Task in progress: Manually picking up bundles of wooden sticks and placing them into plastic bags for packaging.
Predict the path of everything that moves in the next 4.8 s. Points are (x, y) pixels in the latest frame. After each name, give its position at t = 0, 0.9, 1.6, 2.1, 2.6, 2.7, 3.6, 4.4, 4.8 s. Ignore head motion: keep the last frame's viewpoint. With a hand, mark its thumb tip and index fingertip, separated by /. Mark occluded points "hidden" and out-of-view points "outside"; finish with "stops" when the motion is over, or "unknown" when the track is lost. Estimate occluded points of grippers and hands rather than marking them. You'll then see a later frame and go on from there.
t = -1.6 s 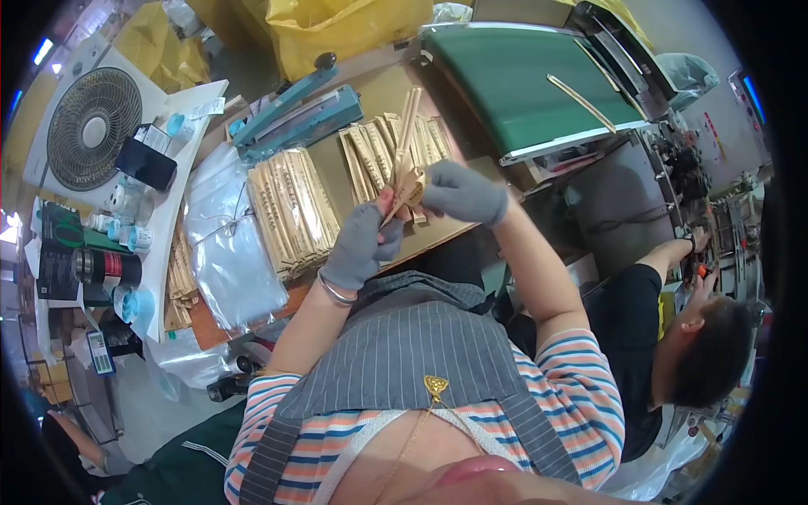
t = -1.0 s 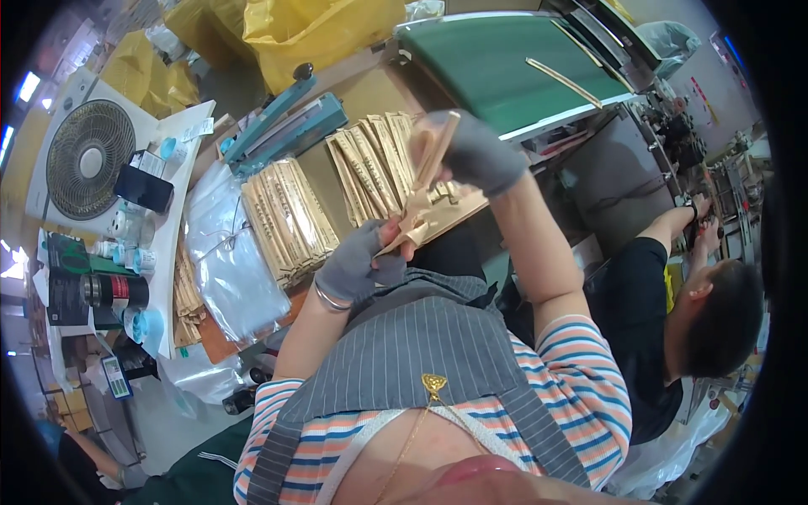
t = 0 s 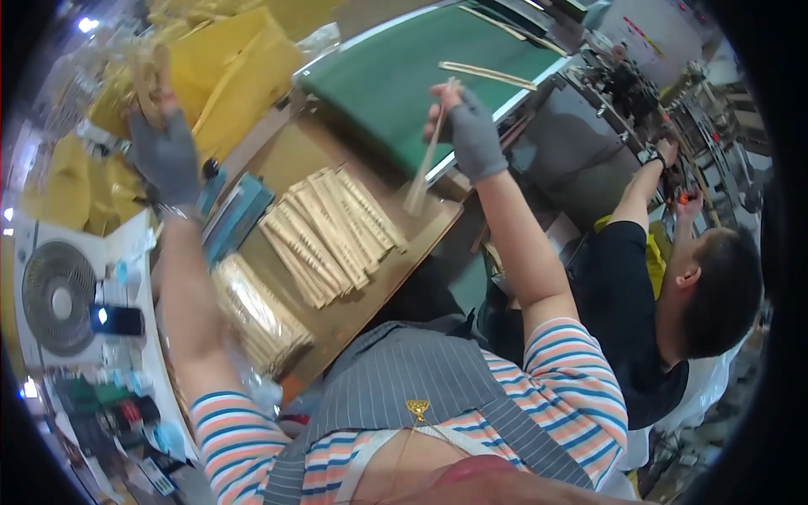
bare wooden chopstick pair: (432, 146) (507, 30) (493, 23) (491, 27) (487, 24) (489, 24) (483, 19) (407, 263) (409, 282)
paper-wrapped chopstick pair: (489, 74) (489, 74) (489, 74) (489, 74) (489, 74) (489, 74) (489, 74) (339, 262) (325, 272)
long paper sleeve strip: (502, 27) (502, 27) (497, 22) (496, 23) (491, 22) (491, 23) (472, 28) (387, 292) (387, 316)
left hand: (173, 95)/(151, 94) (431, 140)/(421, 100) (430, 141)/(421, 102) (432, 141)/(424, 102) (431, 142)/(422, 104) (433, 142)/(423, 104) (432, 135)/(422, 102) (314, 231)/(319, 224) (277, 227)/(286, 221)
right hand: (447, 90)/(433, 94) (503, 35)/(514, 37) (508, 35)/(509, 36) (506, 32)/(508, 32) (500, 30)/(503, 26) (502, 28)/(503, 25) (471, 29)/(478, 29) (373, 274)/(378, 271) (383, 300)/(383, 296)

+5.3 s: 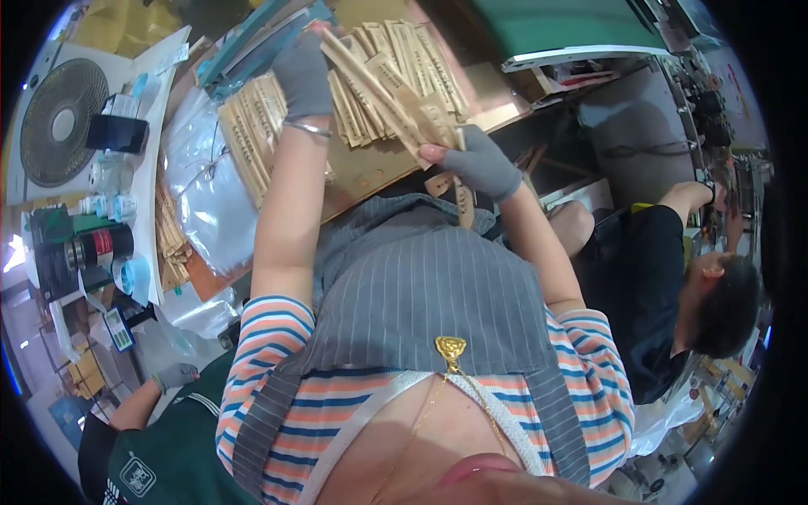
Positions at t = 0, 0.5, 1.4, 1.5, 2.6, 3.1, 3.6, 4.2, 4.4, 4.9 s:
bare wooden chopstick pair: (463, 145) (477, 128) (494, 108) (494, 101) (503, 111) (505, 119) (502, 135) (489, 143) (491, 142) (458, 118)
paper-wrapped chopstick pair: (372, 96) (379, 90) (341, 121) stops
left hand: (317, 24)/(328, 23) (357, 37)/(352, 34) unknown
right hand: (424, 152)/(424, 154) (419, 120)/(412, 132) (477, 101)/(481, 105) (474, 92)/(481, 99) (483, 103)/(477, 90) (480, 93)/(477, 88) (483, 105)/(480, 92) (472, 100)/(469, 107) (479, 96)/(472, 108) (460, 75)/(452, 76)

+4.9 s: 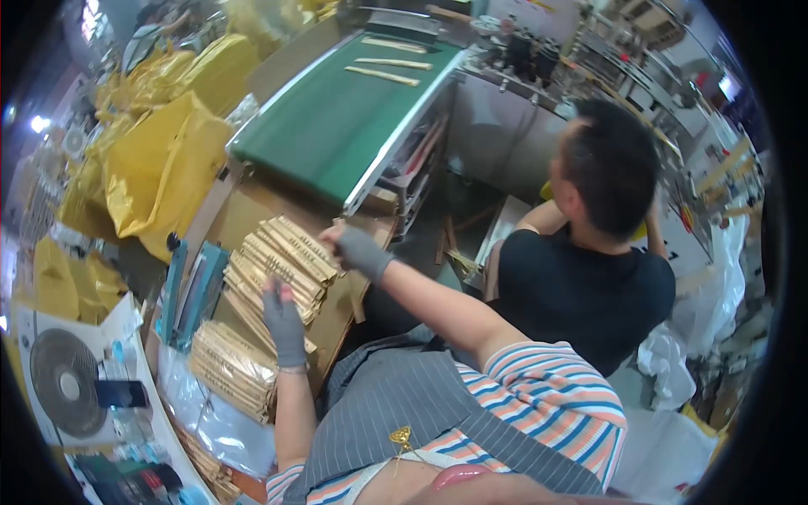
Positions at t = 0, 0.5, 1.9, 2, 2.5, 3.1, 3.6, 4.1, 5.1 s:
bare wooden chopstick pair: (350, 271) (319, 253) (350, 268) (349, 269) (341, 260) (341, 264) (461, 22) (492, 46) (340, 277)
left hand: (282, 288)/(268, 286) (320, 300)/(332, 304) (257, 297)/(234, 309) (256, 298)/(234, 309) (254, 299)/(232, 309) (255, 299)/(232, 310) (251, 311)/(231, 321) (248, 315)/(229, 321) (255, 300)/(233, 309)
right hand: (328, 240)/(325, 243) (313, 238)/(306, 247) (333, 256)/(339, 269) (333, 256)/(338, 268) (332, 258)/(337, 267) (327, 262)/(332, 270) (456, 28)/(458, 17) (489, 48)/(490, 42) (327, 275)/(334, 273)

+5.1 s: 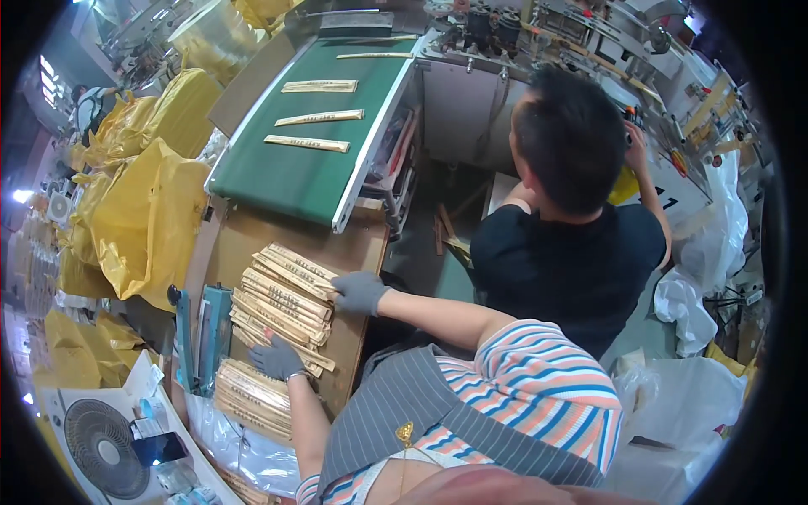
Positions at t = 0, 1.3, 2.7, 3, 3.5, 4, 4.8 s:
bare wooden chopstick pair: (343, 294) (361, 297) stops
right hand: (330, 296)/(337, 291) (349, 300)/(353, 296) stops

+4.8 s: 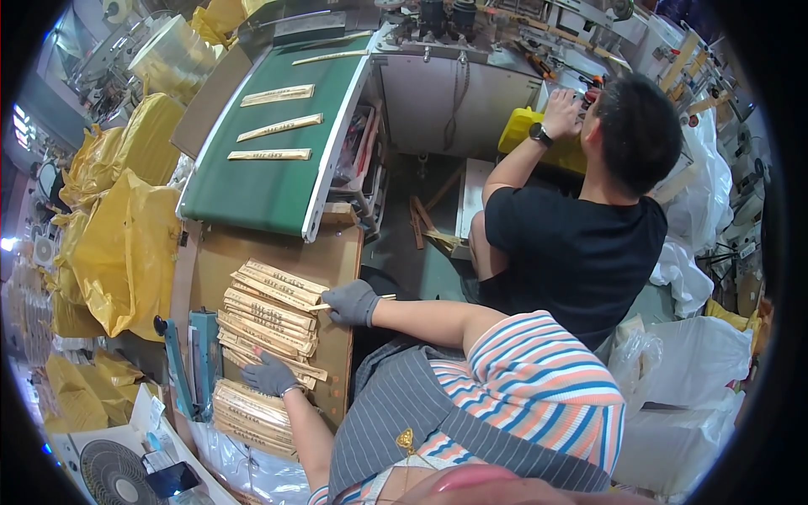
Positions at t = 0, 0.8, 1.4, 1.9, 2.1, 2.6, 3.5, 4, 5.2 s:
right hand: (330, 310)/(331, 302) (329, 310)/(332, 302) (329, 310)/(332, 303) (330, 310)/(332, 303) (330, 310)/(332, 302) (329, 310)/(332, 303) (328, 311)/(331, 302) (329, 308)/(332, 302) (333, 295)/(343, 289)

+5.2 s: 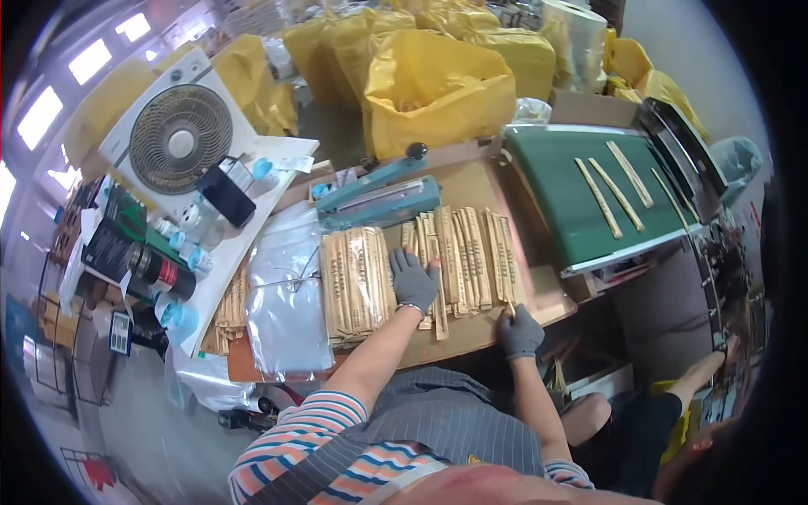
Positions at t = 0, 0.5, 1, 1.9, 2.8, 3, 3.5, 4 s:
bare wooden chopstick pair: (513, 313) (515, 313) (486, 351) (459, 358) (460, 318) (458, 325) (495, 261) (446, 242)
loose pile of wrapped chopsticks: (465, 261) (465, 261) (465, 261) (465, 261) (465, 261) (465, 261) (465, 261) (425, 272)
left hand: (435, 259)/(405, 249) (439, 258)/(408, 246) (438, 257)/(408, 246) (439, 256)/(409, 246) (430, 253)/(401, 241) (428, 256)/(399, 244) (434, 256)/(405, 243) (416, 263)/(395, 253)
right hand: (507, 310)/(514, 316) (510, 308)/(517, 315) (491, 312)/(481, 330) (453, 345)/(458, 358) (452, 319)/(458, 323) (453, 322)/(457, 328) (498, 278)/(502, 278) (449, 264)/(454, 262)

